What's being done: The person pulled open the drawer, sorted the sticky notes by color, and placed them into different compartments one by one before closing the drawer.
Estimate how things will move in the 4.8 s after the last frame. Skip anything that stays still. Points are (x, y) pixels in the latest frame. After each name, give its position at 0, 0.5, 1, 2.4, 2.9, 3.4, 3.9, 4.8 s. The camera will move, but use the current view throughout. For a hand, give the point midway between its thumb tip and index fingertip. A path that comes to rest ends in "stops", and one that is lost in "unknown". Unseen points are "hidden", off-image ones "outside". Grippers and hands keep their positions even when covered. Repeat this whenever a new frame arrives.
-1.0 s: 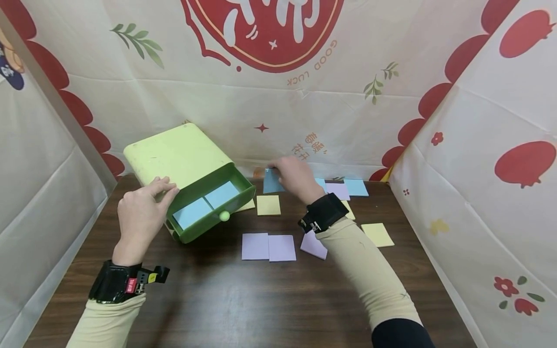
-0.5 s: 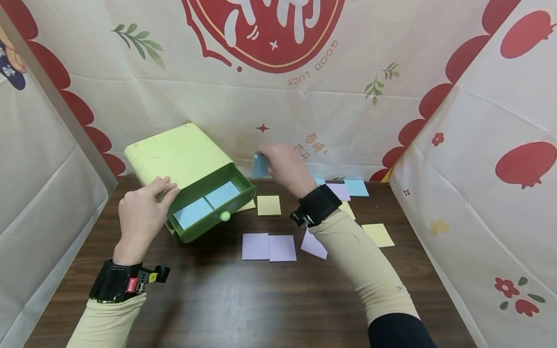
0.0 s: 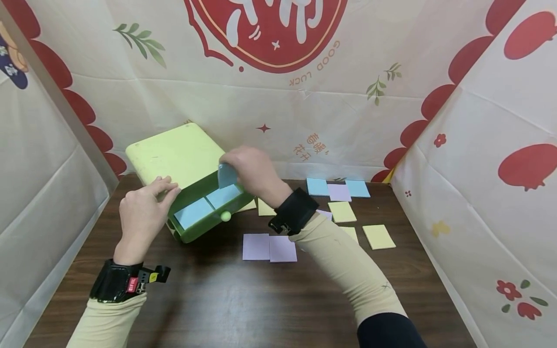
blue sticky note pad: (227, 175) (197, 205) (188, 214) (191, 213) stops
right hand: (240, 165) (205, 192) (192, 208) (198, 195) (240, 179) (257, 172) (290, 184) (312, 198)

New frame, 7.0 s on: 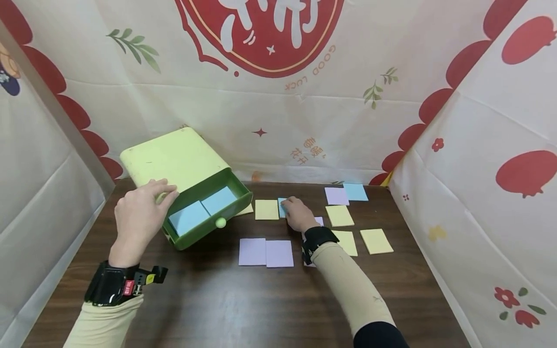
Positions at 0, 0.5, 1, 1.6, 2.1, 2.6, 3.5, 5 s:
blue sticky note pad: (287, 208) (287, 208) (288, 214) (291, 216) (291, 211) (288, 202) (268, 172) (218, 201)
right hand: (292, 208) (292, 205) (293, 212) (299, 206) (299, 200) (297, 190) (278, 158) (221, 190)

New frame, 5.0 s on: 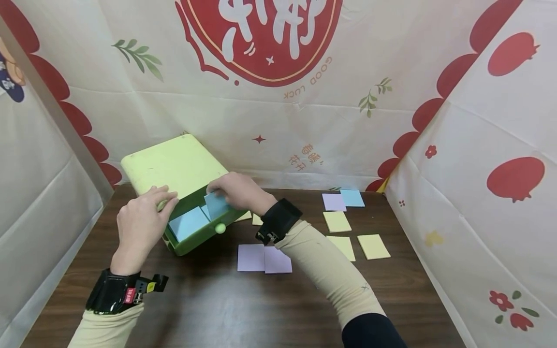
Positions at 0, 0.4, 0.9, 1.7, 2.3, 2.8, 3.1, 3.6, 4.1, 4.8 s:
purple sticky note pad: (334, 202) (334, 202) (334, 202) (334, 202) (334, 202) (334, 202) (334, 202) (334, 201) (331, 201) (319, 201)
right hand: (221, 195) (219, 199) (218, 200) (220, 201) (241, 185) (285, 190) (314, 204) (343, 212) (340, 214) (347, 209)

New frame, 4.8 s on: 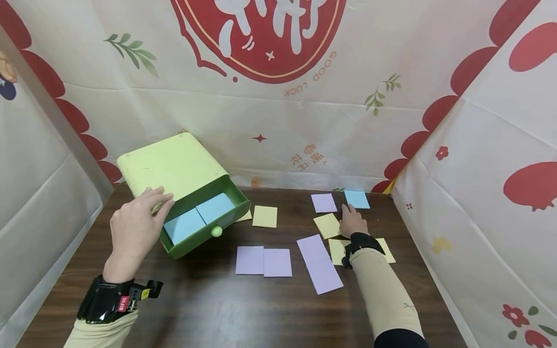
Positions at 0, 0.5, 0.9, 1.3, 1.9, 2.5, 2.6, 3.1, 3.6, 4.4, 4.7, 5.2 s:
blue sticky note pad: (357, 199) (356, 200) (353, 205) (351, 215) (336, 223) (337, 229) (337, 229) (340, 232) (341, 224) (294, 203) (283, 194) (258, 181)
right hand: (351, 212) (354, 214) (354, 215) (350, 222) (338, 225) (341, 225) (341, 226) (345, 224) (347, 211) (301, 190) (291, 179) (266, 167)

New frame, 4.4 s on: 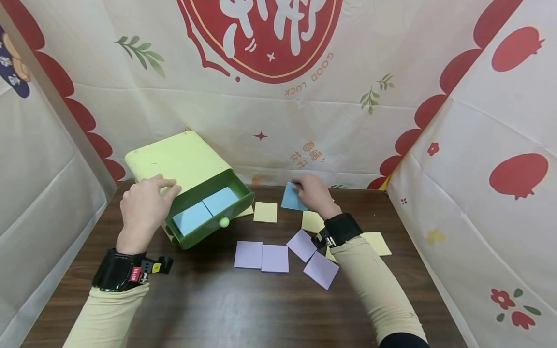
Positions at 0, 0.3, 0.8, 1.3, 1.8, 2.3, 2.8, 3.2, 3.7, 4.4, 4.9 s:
blue sticky note pad: (294, 196) (285, 187) (260, 174) (226, 179) (198, 206) (189, 215) (187, 217) (189, 217) (189, 218) (195, 210) (195, 210)
right hand: (301, 185) (291, 175) (268, 162) (236, 170) (201, 195) (195, 210) (191, 211) (194, 212) (196, 206) (241, 195) (250, 217)

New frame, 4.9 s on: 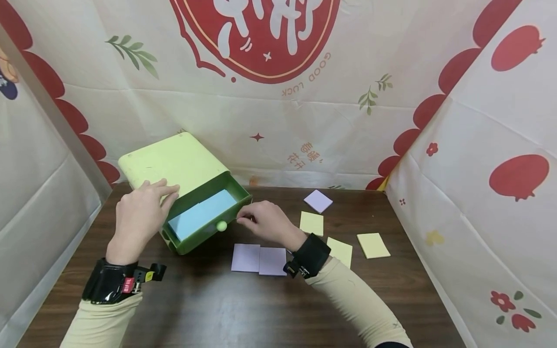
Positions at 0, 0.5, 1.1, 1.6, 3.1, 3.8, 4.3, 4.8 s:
green drawer with round knob: (208, 215) (207, 215) (205, 211) (201, 205) (197, 199) stops
green drawer with round knob: hidden hidden hidden (200, 231) (199, 216) stops
right hand: (246, 221) (234, 231) (230, 228) (221, 218) (212, 222) (213, 221) (214, 222) (217, 225)

